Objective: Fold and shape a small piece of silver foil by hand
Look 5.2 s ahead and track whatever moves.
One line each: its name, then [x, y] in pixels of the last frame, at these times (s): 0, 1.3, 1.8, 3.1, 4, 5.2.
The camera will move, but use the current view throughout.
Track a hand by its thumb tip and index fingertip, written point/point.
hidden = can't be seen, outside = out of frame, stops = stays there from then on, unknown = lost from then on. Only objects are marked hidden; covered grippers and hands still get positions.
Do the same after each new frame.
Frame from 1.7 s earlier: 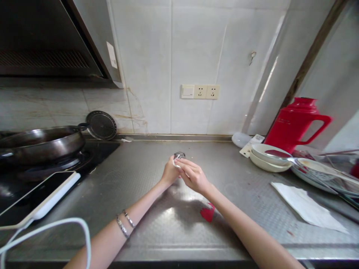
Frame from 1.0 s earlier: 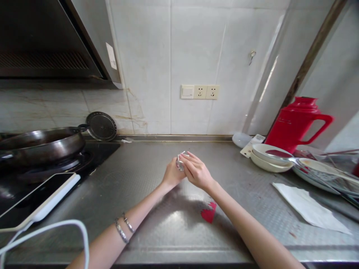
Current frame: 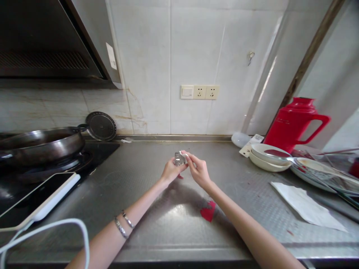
small white wipe: [183, 155] [186, 153] [190, 151] [182, 156] [181, 157] [176, 163]
left hand: [190, 163]/[186, 160] [187, 158]/[186, 163] [189, 167]/[189, 159] [188, 175]/[182, 152] [188, 172]/[178, 152] unknown
right hand: [187, 159]/[181, 153] [183, 167]/[181, 151] [181, 167]/[184, 149] [186, 161]/[179, 156] [187, 164]/[179, 160] [180, 173]/[171, 169]

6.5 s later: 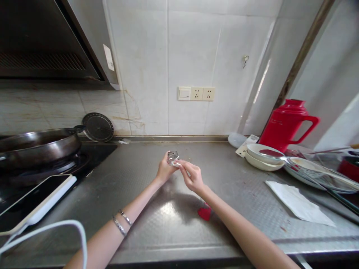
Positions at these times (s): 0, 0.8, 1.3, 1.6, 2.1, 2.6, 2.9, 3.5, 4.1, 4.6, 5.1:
small shiny glass jar: [173, 158] [179, 165] [178, 163] [177, 161] [175, 159] [178, 164] [178, 166] [176, 171] [177, 168] stops
small white wipe: [176, 163] [179, 156] [177, 158] [177, 157] [179, 157] [188, 151] [183, 155] [176, 159] [170, 163] [168, 169] [174, 174]
left hand: [182, 165]/[174, 154] [188, 173]/[183, 158] [185, 170]/[181, 158] [185, 168]/[181, 159] [183, 162]/[179, 158] [183, 163]/[184, 163] [171, 154]/[184, 164] [172, 158]/[181, 168] [172, 164]/[179, 160] unknown
right hand: [181, 167]/[174, 163] [182, 165]/[174, 159] [182, 168]/[173, 161] [182, 168]/[174, 160] [184, 167]/[176, 160] [190, 154]/[186, 151] [184, 161]/[179, 155] [180, 167]/[173, 158] [173, 175]/[165, 168] [173, 179]/[166, 172] [180, 181]/[172, 175]

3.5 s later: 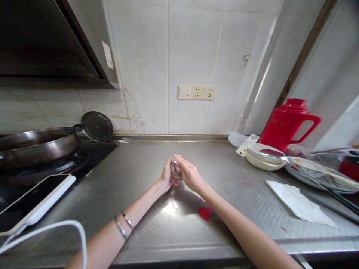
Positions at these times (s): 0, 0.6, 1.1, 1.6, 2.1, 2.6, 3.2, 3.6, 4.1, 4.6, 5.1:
small white wipe: [176, 158] [170, 163] [169, 169] [174, 174] [178, 173] [182, 165] [182, 155] [181, 160] [183, 168] stops
left hand: [173, 157]/[181, 168] [172, 164]/[179, 159] unknown
right hand: [180, 167]/[173, 158] [174, 175]/[165, 168] [173, 179]/[166, 172] [181, 181]/[172, 175] [187, 179]/[175, 174] [190, 171]/[179, 164] [185, 158]/[179, 156] [184, 161]/[178, 160] [187, 167]/[179, 165] [189, 173]/[179, 168] [189, 180]/[178, 174]

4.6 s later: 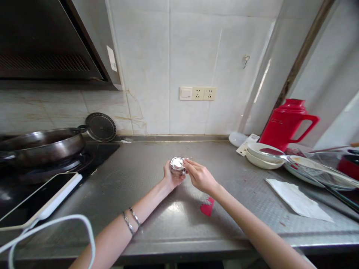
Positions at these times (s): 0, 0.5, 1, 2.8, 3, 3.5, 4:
small shiny glass jar: [178, 166] [178, 166] [178, 166] [184, 172] [184, 172] [183, 168] [178, 165]
small white wipe: [185, 167] [183, 167] [184, 168] [178, 164] [178, 163] [181, 159] [185, 162]
right hand: [191, 171]/[182, 166] [191, 177]/[180, 171] [191, 179]/[180, 174] [181, 169]/[174, 167] [183, 164]/[176, 164] [186, 161]/[181, 161] [188, 169]/[181, 167]

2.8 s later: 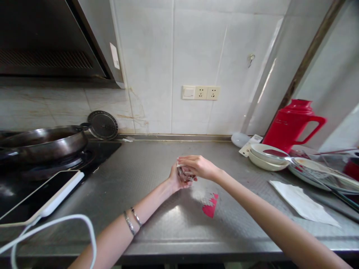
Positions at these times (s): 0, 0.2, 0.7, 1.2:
small shiny glass jar: [186, 173] [187, 172] [185, 168] [180, 165]
small white wipe: [180, 164] [181, 163] [183, 159] [188, 162]
left hand: [182, 160]/[193, 171] [183, 159]/[194, 172] [180, 160]/[192, 168] [175, 159]/[184, 161]
right hand: [183, 169]/[177, 167] [186, 164]/[178, 164] [189, 161]/[184, 161] [191, 169]/[184, 167]

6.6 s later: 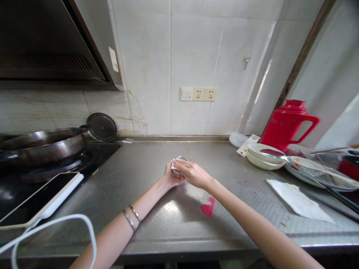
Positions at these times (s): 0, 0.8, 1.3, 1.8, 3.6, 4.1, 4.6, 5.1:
small white wipe: [174, 164] [179, 161] [176, 161] [175, 164] [174, 170] [193, 152] [190, 155] [186, 157]
right hand: [182, 171]/[172, 167] [185, 165]/[178, 160] [180, 167]/[172, 162] [181, 171]/[172, 165] [181, 176]/[173, 173] [198, 150]/[192, 153] [193, 150]/[189, 154] [188, 157]/[183, 157]

